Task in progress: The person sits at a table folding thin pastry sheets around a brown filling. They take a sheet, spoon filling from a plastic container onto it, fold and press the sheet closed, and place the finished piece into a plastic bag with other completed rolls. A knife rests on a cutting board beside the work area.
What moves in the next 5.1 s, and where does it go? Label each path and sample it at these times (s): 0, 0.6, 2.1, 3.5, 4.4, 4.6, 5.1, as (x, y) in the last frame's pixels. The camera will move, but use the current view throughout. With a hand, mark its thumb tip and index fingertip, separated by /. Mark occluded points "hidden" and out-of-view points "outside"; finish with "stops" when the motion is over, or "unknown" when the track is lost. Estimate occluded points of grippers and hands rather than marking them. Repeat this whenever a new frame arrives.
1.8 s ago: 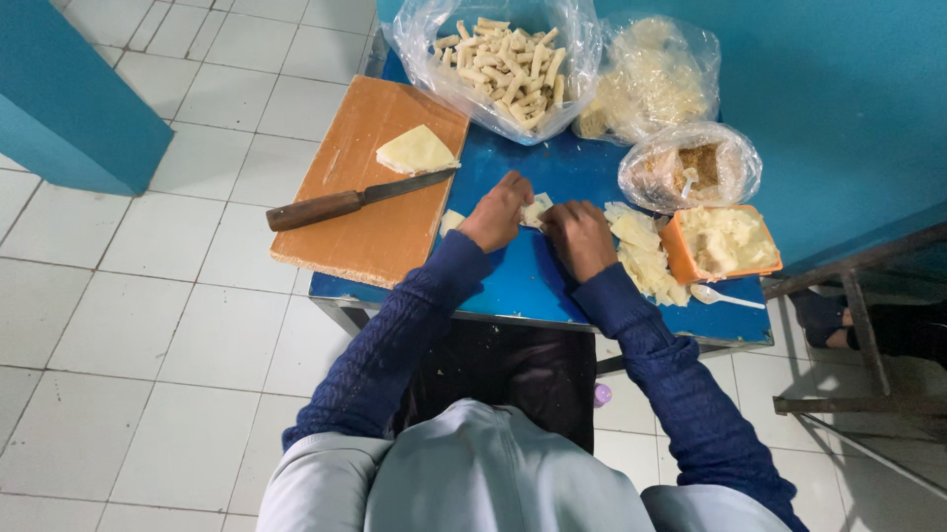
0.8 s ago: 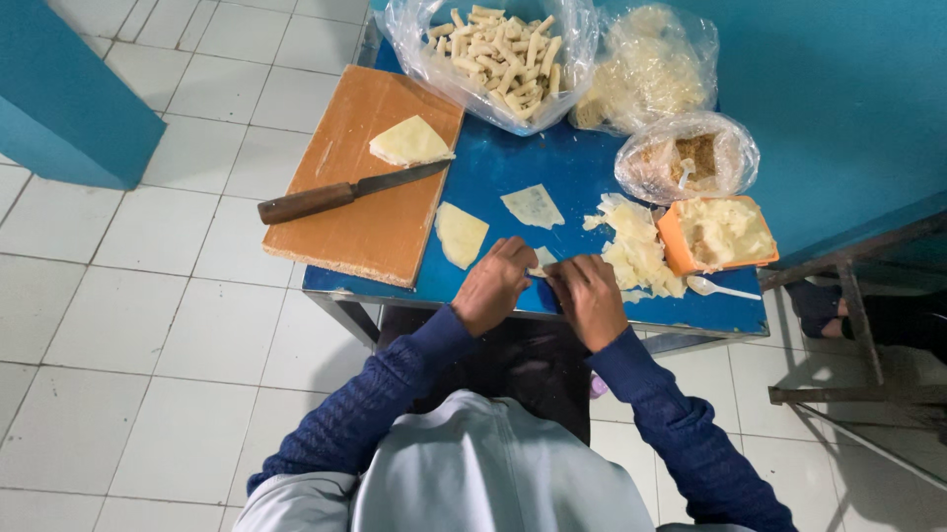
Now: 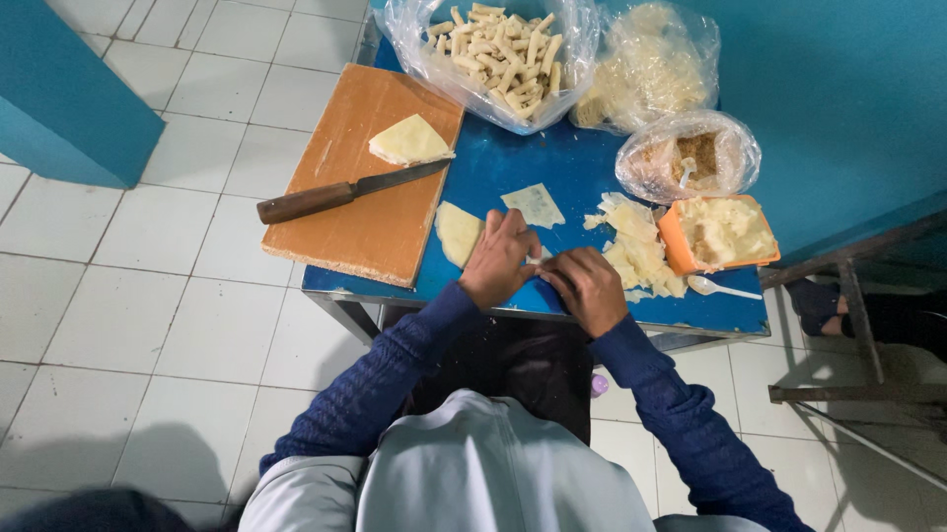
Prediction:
white plastic spoon: (687, 173) (687, 173) hidden (714, 159) (559, 258) (555, 261) (615, 223)
thin pastry sheet with filling: (539, 263) (540, 262) (581, 57) hidden hidden hidden hidden
left hand: (536, 270)/(535, 257) (536, 270)/(535, 263) (504, 198)/(499, 185) (506, 237)/(500, 228) (506, 252)/(502, 226) (513, 250)/(506, 224) (519, 251)/(515, 226)
right hand: (546, 273)/(550, 266) (547, 273)/(551, 260) (604, 77)/(593, 68) (748, 165)/(746, 159) (593, 270)/(592, 262) (594, 282)/(585, 272) (661, 257)/(661, 253)

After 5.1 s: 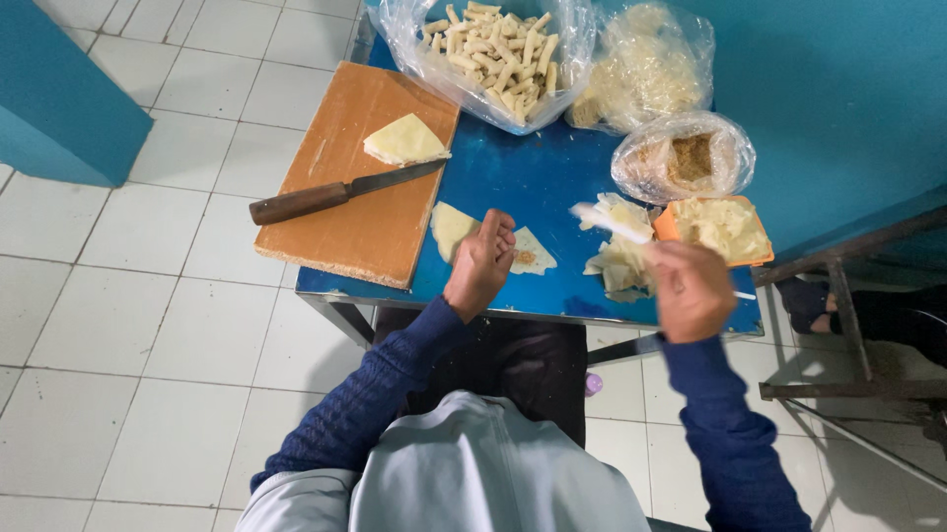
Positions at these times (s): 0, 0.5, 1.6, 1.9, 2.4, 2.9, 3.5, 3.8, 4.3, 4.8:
white plastic spoon: (610, 223) (683, 169) stops
thin pastry sheet: (530, 253) (530, 253) (524, 250) (526, 245) (524, 245) (522, 245) (520, 239) (520, 235) (529, 153) (481, 166)
left hand: (514, 251)/(509, 226) (515, 255)/(512, 229) (522, 277)/(522, 248) (514, 245)/(519, 243) (517, 253)/(514, 250) (515, 242)/(514, 244) (515, 239)/(513, 237) (476, 219)/(479, 208) (456, 202)/(457, 195) (465, 208)/(477, 197)
right hand: (655, 257)/(655, 254) (666, 211)/(663, 192) (540, 260)/(542, 256) (536, 243)/(540, 240) (530, 260)/(532, 252) (530, 249)/(532, 242) (539, 251)/(533, 236) (548, 254)/(527, 226) (538, 159)/(530, 135) (536, 129)/(525, 107)

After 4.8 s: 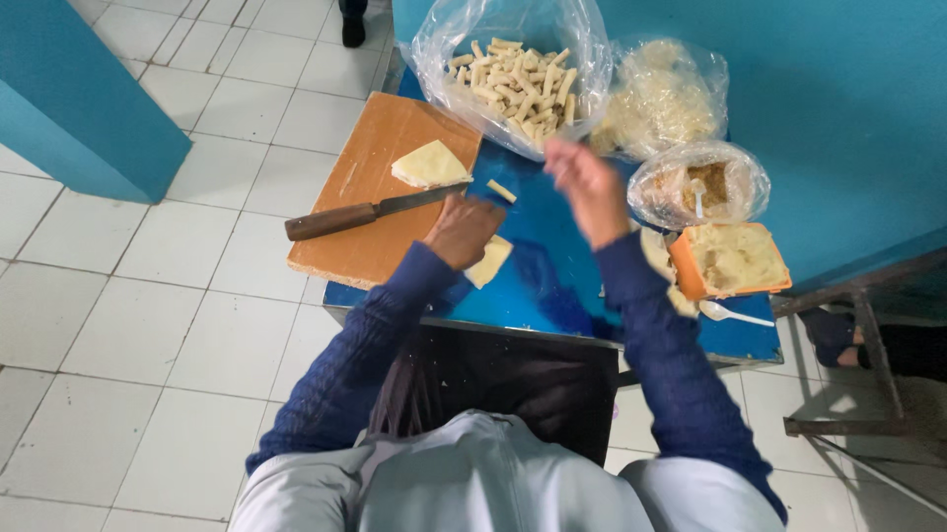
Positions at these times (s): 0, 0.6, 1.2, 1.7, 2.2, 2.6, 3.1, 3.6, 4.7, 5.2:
small stack of pastry sheets: (488, 260) (608, 237) (488, 270) (505, 251) (513, 272) (494, 267) (511, 269) (515, 279) (522, 275) (517, 288)
thin pastry sheet: hidden hidden hidden hidden hidden (586, 243) (548, 242) stops
thin pastry sheet: hidden hidden hidden hidden hidden hidden hidden (540, 275) (553, 254) (553, 254)
left hand: (485, 230)/(497, 221) (518, 276)/(505, 241) (480, 270)/(489, 254) (498, 260)/(508, 256) (499, 266)/(502, 269) (472, 262)/(479, 258) (491, 262)/(498, 267) (489, 276)/(498, 278) (506, 273)/(506, 278) (487, 268)/(495, 276)
right hand: (555, 157)/(545, 137) (609, 259)/(615, 227) (495, 190)/(487, 186) (506, 268)/(521, 252) (546, 263)/(538, 261) (603, 237)/(596, 230) (547, 265)/(542, 253) (559, 274)/(558, 275) (518, 293)/(532, 276) (578, 272)/(573, 269)

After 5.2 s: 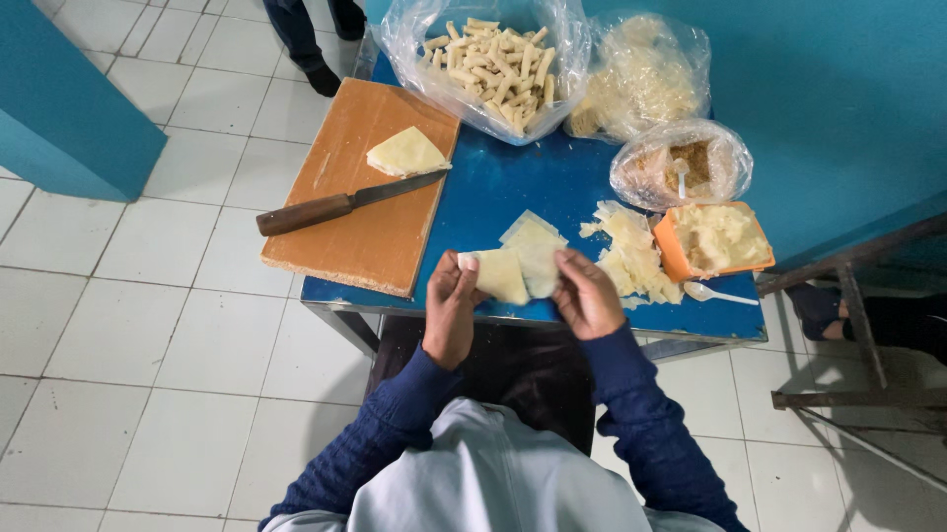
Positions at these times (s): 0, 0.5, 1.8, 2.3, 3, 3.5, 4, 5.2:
small stack of pastry sheets: (496, 275) (473, 273) (487, 278) (470, 270) (523, 290) (526, 264) (533, 259) (533, 259)
thin pastry sheet: (542, 269) (533, 240) (528, 237) hidden hidden hidden hidden hidden
thin pastry sheet: hidden hidden (552, 261) (531, 252) (534, 251) hidden hidden hidden
left hand: (471, 256)/(479, 264) (460, 255)/(459, 266) (472, 263)/(462, 275) (461, 271)/(438, 242) (513, 292)/(505, 262) (512, 278)/(500, 232) (503, 273)/(495, 237) (534, 304)/(514, 250)
right hand: (564, 257)/(559, 254) (534, 264)/(529, 254) (581, 258)/(571, 253) (531, 275)/(528, 264) (540, 283)/(552, 284) (537, 260)/(549, 246) (689, 293)/(709, 274) (572, 270)/(544, 241)

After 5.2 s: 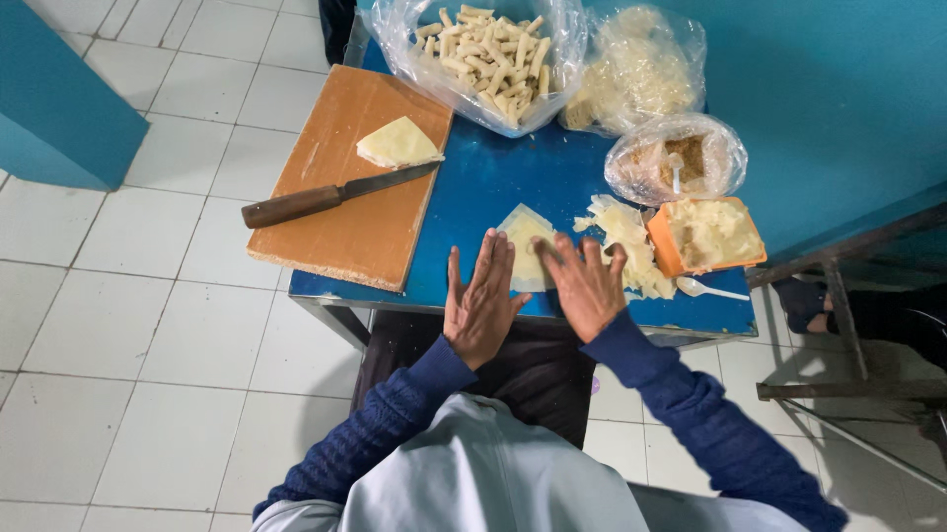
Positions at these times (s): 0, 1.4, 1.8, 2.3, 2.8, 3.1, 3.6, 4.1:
left hand: (527, 298)/(508, 244) (530, 298)/(509, 244) (526, 300)/(507, 246) (522, 293)/(502, 241) (511, 265)/(503, 243) stops
right hand: (566, 265)/(538, 235) (576, 235)/(522, 218) (576, 220)/(531, 193) (556, 261)/(523, 228) (674, 196)/(674, 178) (681, 178)/(680, 172) (718, 176)/(708, 164) (725, 159)/(724, 162)

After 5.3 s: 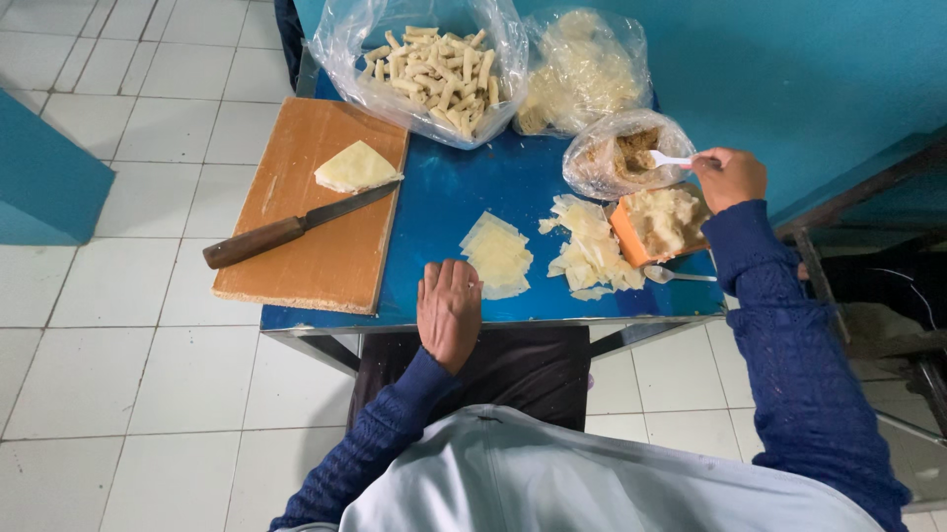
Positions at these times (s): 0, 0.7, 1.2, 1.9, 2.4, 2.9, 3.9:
white plastic spoon: (672, 160) (677, 162) (680, 161) (528, 267) (512, 281) (653, 141) (633, 163)
left hand: (478, 285)/(472, 282) (474, 284)/(465, 260) (472, 278)/(466, 255) (470, 283)/(458, 247) (473, 286)/(463, 276) (469, 281)/(468, 278) (477, 286)/(470, 260)
right hand: (699, 158)/(696, 161) (704, 159)/(700, 161) (706, 156)/(704, 159) (558, 265)/(553, 261) (553, 288)/(539, 279) (672, 145)/(675, 164) (523, 282)/(522, 271)

